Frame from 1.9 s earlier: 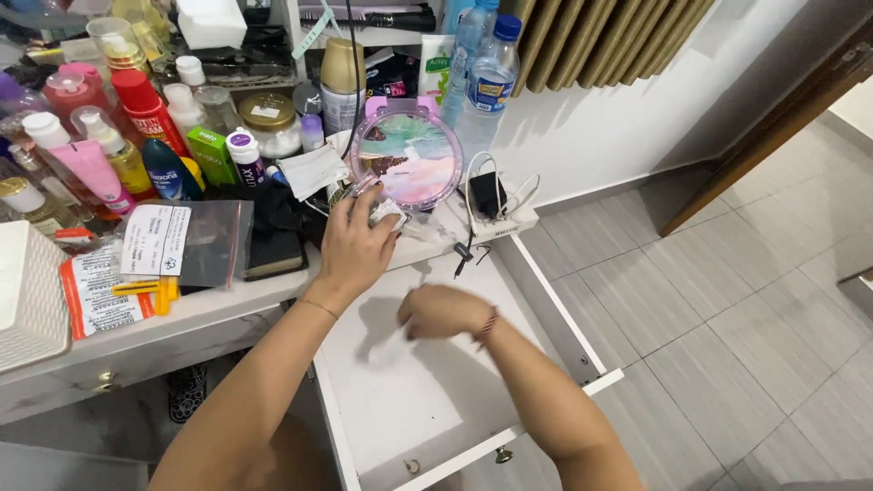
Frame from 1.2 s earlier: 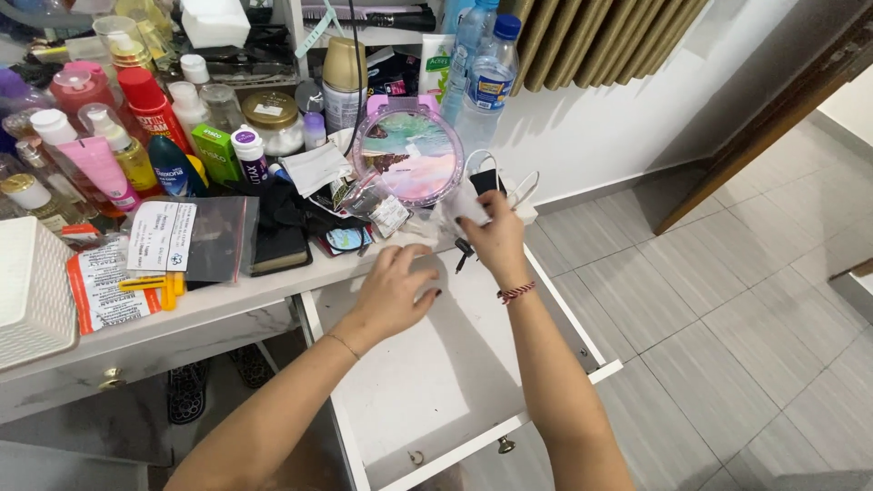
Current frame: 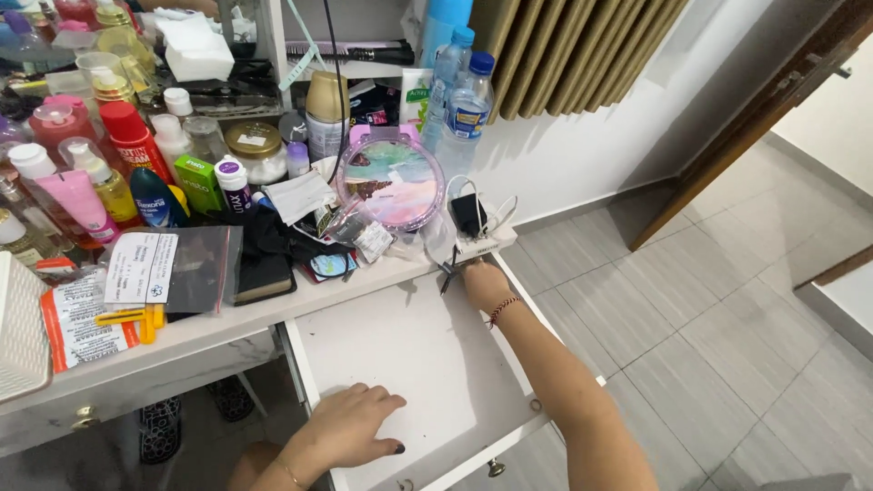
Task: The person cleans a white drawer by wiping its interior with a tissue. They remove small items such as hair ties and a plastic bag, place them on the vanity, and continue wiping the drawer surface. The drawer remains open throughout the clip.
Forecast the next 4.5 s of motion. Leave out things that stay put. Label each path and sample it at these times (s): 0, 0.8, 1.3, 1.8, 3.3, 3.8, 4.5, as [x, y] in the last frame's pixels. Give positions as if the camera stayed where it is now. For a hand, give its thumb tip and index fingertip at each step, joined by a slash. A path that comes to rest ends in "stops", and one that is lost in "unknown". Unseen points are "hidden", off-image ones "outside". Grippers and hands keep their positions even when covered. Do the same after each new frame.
left hand: [401, 446]/[400, 405] [407, 451]/[406, 408] [391, 412]/[392, 397] outside outside outside outside
right hand: [481, 287]/[472, 287] [475, 213]/[460, 209] [374, 256]/[364, 242] [203, 394]/[186, 391] outside outside outside

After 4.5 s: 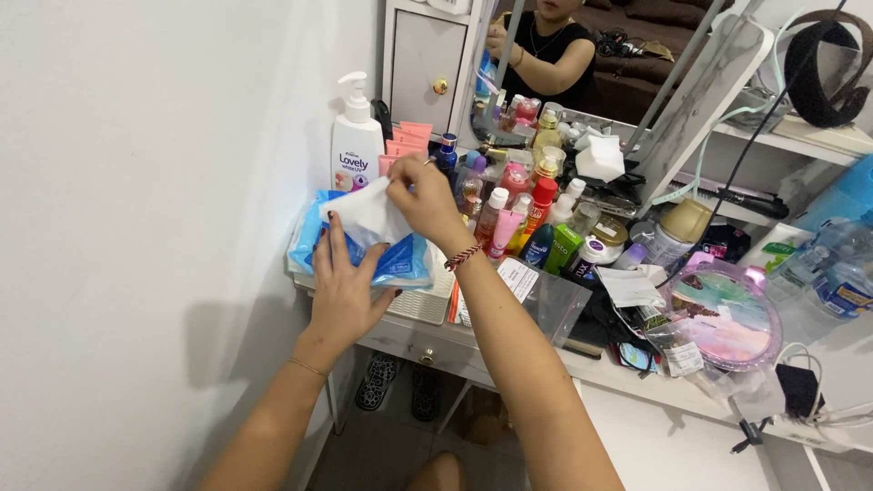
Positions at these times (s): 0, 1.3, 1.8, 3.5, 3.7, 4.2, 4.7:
white wet tissue: [366, 214] [364, 205] [406, 143] [664, 426] [610, 395] [595, 410] [726, 440]
blue wet wipes pack: [360, 243] [360, 250] [361, 249] hidden hidden [460, 256] [460, 256]
left hand: [393, 286]/[384, 245] [401, 287]/[375, 242] [391, 290]/[370, 232] outside/[670, 479] outside/[668, 474] [673, 488]/[666, 459] [673, 488]/[669, 460]
right hand: [392, 184]/[392, 181] [405, 159]/[400, 150] [471, 82]/[473, 62] [678, 424]/[681, 424] [596, 424]/[600, 410] [588, 447]/[584, 436] [722, 481]/[708, 456]

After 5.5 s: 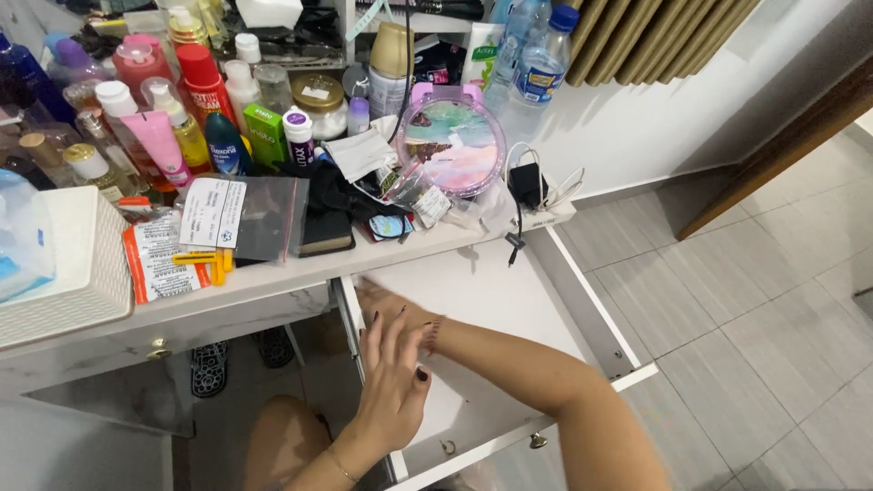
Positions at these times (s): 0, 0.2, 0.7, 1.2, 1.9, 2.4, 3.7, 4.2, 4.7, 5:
white wet tissue: [363, 285] [367, 303] [491, 298] [440, 395] [444, 394] [530, 381] [472, 380] stops
small zip bag of jewelry: [421, 199] [421, 199] [421, 199] [421, 199] [421, 199] [421, 199] [421, 199] [421, 199] [421, 199] [400, 188]
gold hoop earring: [582, 383] [582, 383] [582, 383] [582, 383] hidden hidden hidden [443, 318] [449, 311] [453, 307]
left hand: [422, 371]/[430, 328] [424, 370]/[431, 326] [423, 367]/[433, 328] [424, 368]/[434, 331] [424, 371]/[433, 333] [434, 375]/[439, 352] [394, 351]/[387, 369] [421, 316]/[420, 316] [432, 332]/[436, 324] [433, 339]/[436, 328]
right hand: [370, 321]/[362, 307] [369, 329]/[368, 329] [527, 320]/[492, 304] [466, 391]/[435, 389] [481, 377]/[470, 388] [520, 396]/[545, 392] [440, 371]/[429, 369] [432, 322]/[420, 301] [437, 243]/[437, 239] [401, 180]/[396, 174]

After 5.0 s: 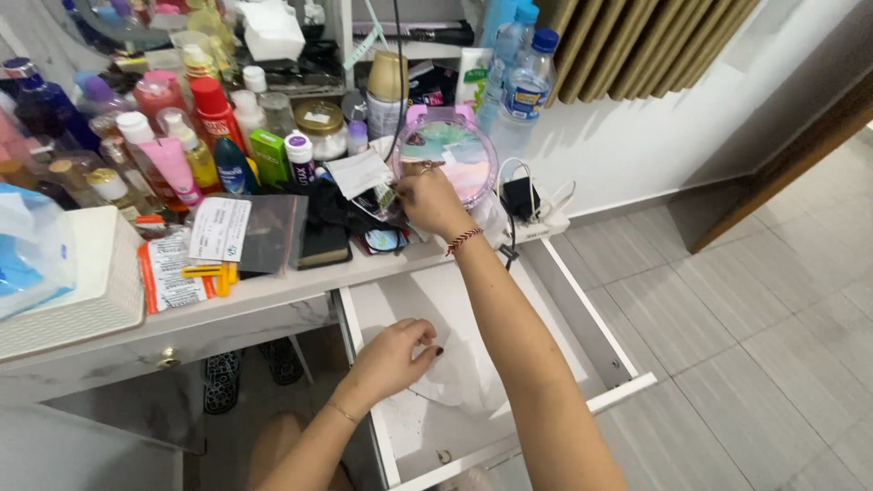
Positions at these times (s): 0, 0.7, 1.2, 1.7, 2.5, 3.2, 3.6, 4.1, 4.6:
small zip bag of jewelry: [400, 205] [451, 320] [445, 314] [445, 312] [429, 305] [428, 308] [427, 309] [421, 315] [426, 240]
left hand: [430, 350]/[433, 339] [437, 307]/[445, 298] [436, 312]/[446, 304] [434, 310]/[431, 306] [436, 312]/[431, 288] [414, 299]/[416, 296] [412, 296]/[416, 286] [414, 301]/[409, 294] [425, 307]/[405, 274]
right hand: [400, 196]/[396, 191] [456, 306]/[444, 299] [446, 311]/[440, 305] [451, 313]/[446, 307] [451, 311]/[435, 293] [450, 294]/[449, 292] [460, 296]/[460, 293] [448, 307]/[450, 302] [439, 232]/[437, 225]

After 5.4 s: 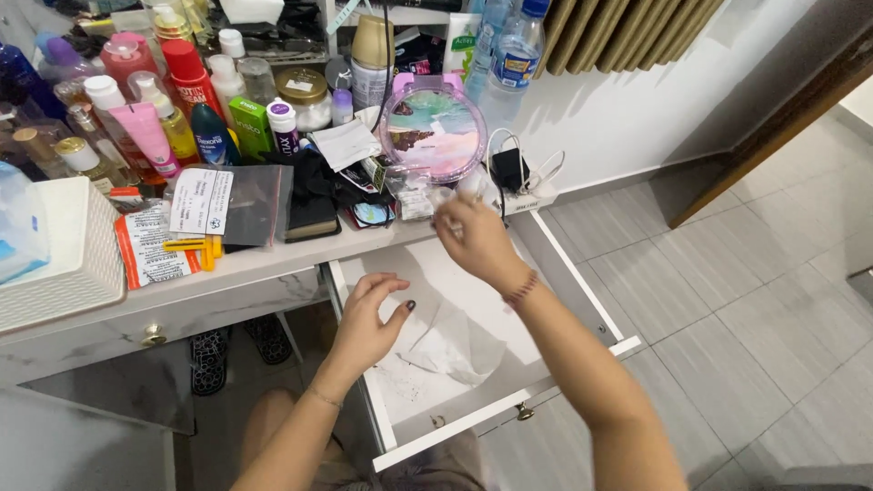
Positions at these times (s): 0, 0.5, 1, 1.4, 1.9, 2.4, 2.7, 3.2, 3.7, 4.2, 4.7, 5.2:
white wet tissue: [450, 348] [411, 307] [396, 390] [417, 330] [424, 366] [394, 397] [394, 389] [396, 375] [398, 362] [388, 363] [440, 267] [418, 308]
left hand: [408, 303]/[407, 283] [398, 294]/[405, 282] [402, 296]/[400, 274] [405, 297]/[402, 278] [410, 299]/[407, 282] [409, 296]/[408, 280] [403, 296]/[405, 278] [360, 297]/[378, 263] [360, 300]/[379, 263] [363, 300]/[382, 264] stops
right hand: [435, 232]/[432, 224] [416, 302]/[412, 301] [401, 381]/[406, 389] [428, 345]/[420, 346] [458, 385]/[413, 350] [394, 415]/[395, 392] [376, 372]/[383, 368] [395, 283]/[380, 274] [410, 380]/[379, 362] [380, 379]/[382, 359] [435, 265]/[428, 254] [384, 273]/[367, 264]

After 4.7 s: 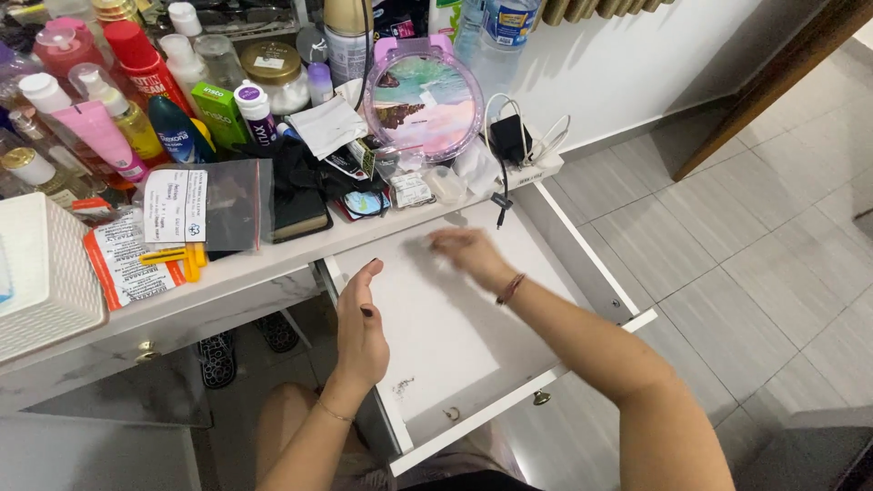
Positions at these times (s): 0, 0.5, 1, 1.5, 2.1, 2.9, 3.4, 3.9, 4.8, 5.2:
white wet tissue: [439, 255] [421, 299] [401, 345] [415, 321] [431, 293] [482, 331] [531, 271] [431, 372] [419, 406] [406, 385]
gold hoop earring: [453, 413] [453, 413] [453, 413] [453, 413] [453, 413] [453, 413] [453, 413] [453, 413] [423, 411] [408, 410]
left hand: [360, 309]/[379, 262] [364, 304]/[380, 258] [361, 307]/[378, 259] [365, 301]/[377, 256] [368, 305]/[384, 264] [405, 302]/[415, 284] stops
right hand: [435, 251]/[426, 241] [380, 266]/[362, 257] [392, 340]/[380, 334] [358, 285]/[350, 284] [432, 301]/[416, 299] [493, 336]/[474, 333] [532, 275]/[519, 270] [439, 360]/[424, 366] [419, 403]/[409, 394] [413, 381]/[404, 372]

